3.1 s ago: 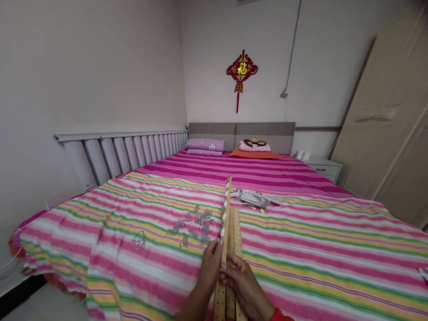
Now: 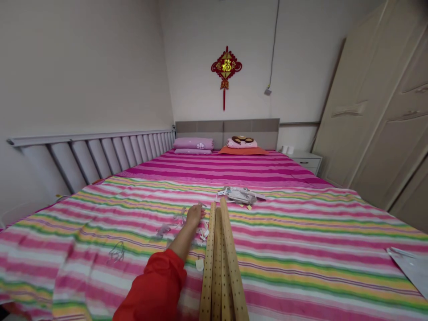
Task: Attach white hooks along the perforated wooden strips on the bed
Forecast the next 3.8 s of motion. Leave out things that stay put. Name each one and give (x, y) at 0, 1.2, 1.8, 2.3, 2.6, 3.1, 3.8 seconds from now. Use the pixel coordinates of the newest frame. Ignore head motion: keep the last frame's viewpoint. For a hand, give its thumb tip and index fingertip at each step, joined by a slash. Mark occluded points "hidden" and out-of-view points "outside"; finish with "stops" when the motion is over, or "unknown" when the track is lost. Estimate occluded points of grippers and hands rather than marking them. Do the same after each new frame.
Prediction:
perforated wooden strip: (231, 252) (238, 270) (239, 272) (244, 275) stops
left hand: (201, 202)/(203, 207) outside/(228, 303) outside/(229, 304) outside/(238, 294) outside/(244, 290) outside/(244, 291) outside/(227, 283)

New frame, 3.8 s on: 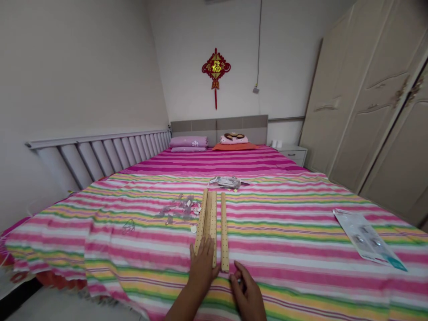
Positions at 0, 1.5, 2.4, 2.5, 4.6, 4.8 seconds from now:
small white hook: (193, 229) (193, 229) (200, 239) (207, 242) (189, 231) (189, 231)
left hand: (216, 264)/(214, 240) (191, 228)/(189, 228) (201, 237)/(197, 232) (207, 238)/(204, 234) (200, 222)/(207, 251) (197, 226)/(199, 236)
right hand: (231, 275)/(233, 261) (232, 280)/(234, 266) (237, 271)/(234, 268) (232, 267)/(229, 265) (274, 229)/(272, 258) (264, 231)/(265, 260)

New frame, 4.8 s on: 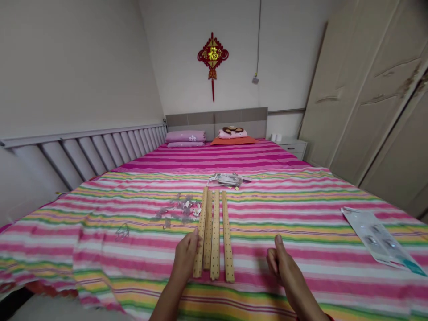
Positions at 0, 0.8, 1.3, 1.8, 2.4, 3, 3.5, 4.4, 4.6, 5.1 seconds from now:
small white hook: (189, 239) (189, 237) (225, 252) (231, 260) (234, 260) (237, 264) (235, 268) (233, 263) (231, 264) (230, 266)
left hand: (198, 233)/(200, 243) (193, 241)/(192, 230) (223, 255)/(223, 246) (229, 255)/(233, 256) (234, 256)/(235, 258) (238, 268)/(237, 262) (235, 265)/(235, 269) (230, 266)/(230, 259) (228, 271)/(232, 261) (225, 273)/(229, 262)
right hand: (274, 238)/(277, 272) (249, 252)/(252, 285) (234, 256)/(231, 246) (236, 262)/(234, 260) (235, 263)/(234, 259) (239, 267)/(240, 265) (239, 274)/(238, 269) (234, 263)/(235, 268) (232, 262)/(234, 268) (230, 261)/(236, 268)

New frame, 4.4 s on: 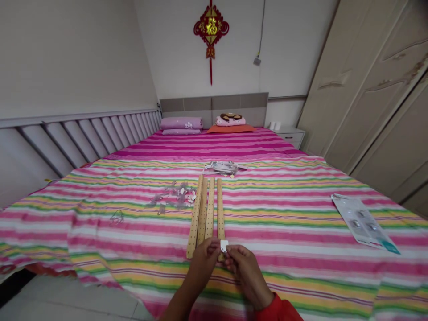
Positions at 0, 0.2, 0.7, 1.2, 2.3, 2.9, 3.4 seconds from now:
perforated wooden strip: (221, 218) (221, 218) (221, 218) (221, 218) (221, 219) (234, 215) (238, 218)
small white hook: (224, 246) (223, 247) (221, 248) (221, 250) hidden (233, 248) (236, 249)
left hand: (221, 249)/(222, 242) (219, 253)/(224, 244) (217, 255)/(221, 245) (213, 254)/(220, 243) (212, 257)/(226, 244) (233, 262)/(227, 239) (231, 259)/(231, 244)
right hand: (226, 246)/(227, 251) (224, 245)/(226, 250) (222, 244)/(227, 250) (223, 241)/(228, 251) (222, 259)/(219, 259) (234, 258)/(229, 255) (242, 262)/(242, 249)

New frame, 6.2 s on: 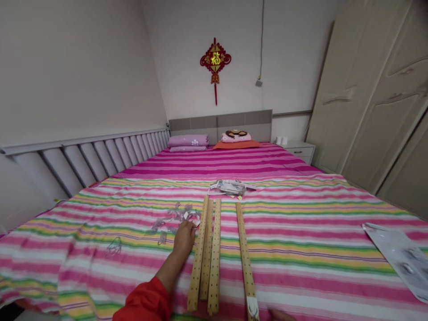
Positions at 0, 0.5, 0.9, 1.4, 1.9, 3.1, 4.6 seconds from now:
small white hook: (195, 225) (201, 241) (242, 275) (254, 275) (252, 280) (250, 276) (249, 281)
left hand: (193, 229)/(196, 230) (200, 241)/(197, 239) (243, 269)/(239, 270) (256, 279)/(252, 266) (255, 276)/(260, 279) (248, 271)/(249, 270) (245, 272)/(246, 274)

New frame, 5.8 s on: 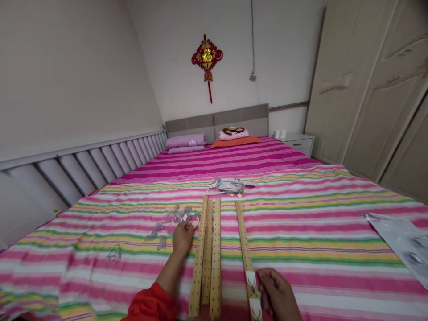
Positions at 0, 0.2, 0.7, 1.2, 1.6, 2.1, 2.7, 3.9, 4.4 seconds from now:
small white hook: (195, 225) (195, 227) (226, 261) (253, 277) (256, 277) (250, 257) stops
left hand: (193, 225)/(193, 229) (195, 228)/(194, 231) (227, 265)/(229, 263) (253, 279)/(256, 282) (256, 280)/(259, 284) (251, 253)/(247, 254) (246, 251)/(243, 252) (245, 253)/(241, 252) (226, 240)/(226, 241)
right hand: (258, 268)/(260, 282) (259, 267)/(260, 281) (262, 271)/(262, 280) (257, 276)/(253, 275) (258, 274)/(259, 276) (253, 254)/(252, 255) (249, 250)/(250, 254) (248, 248)/(252, 254) (253, 248)/(254, 257)

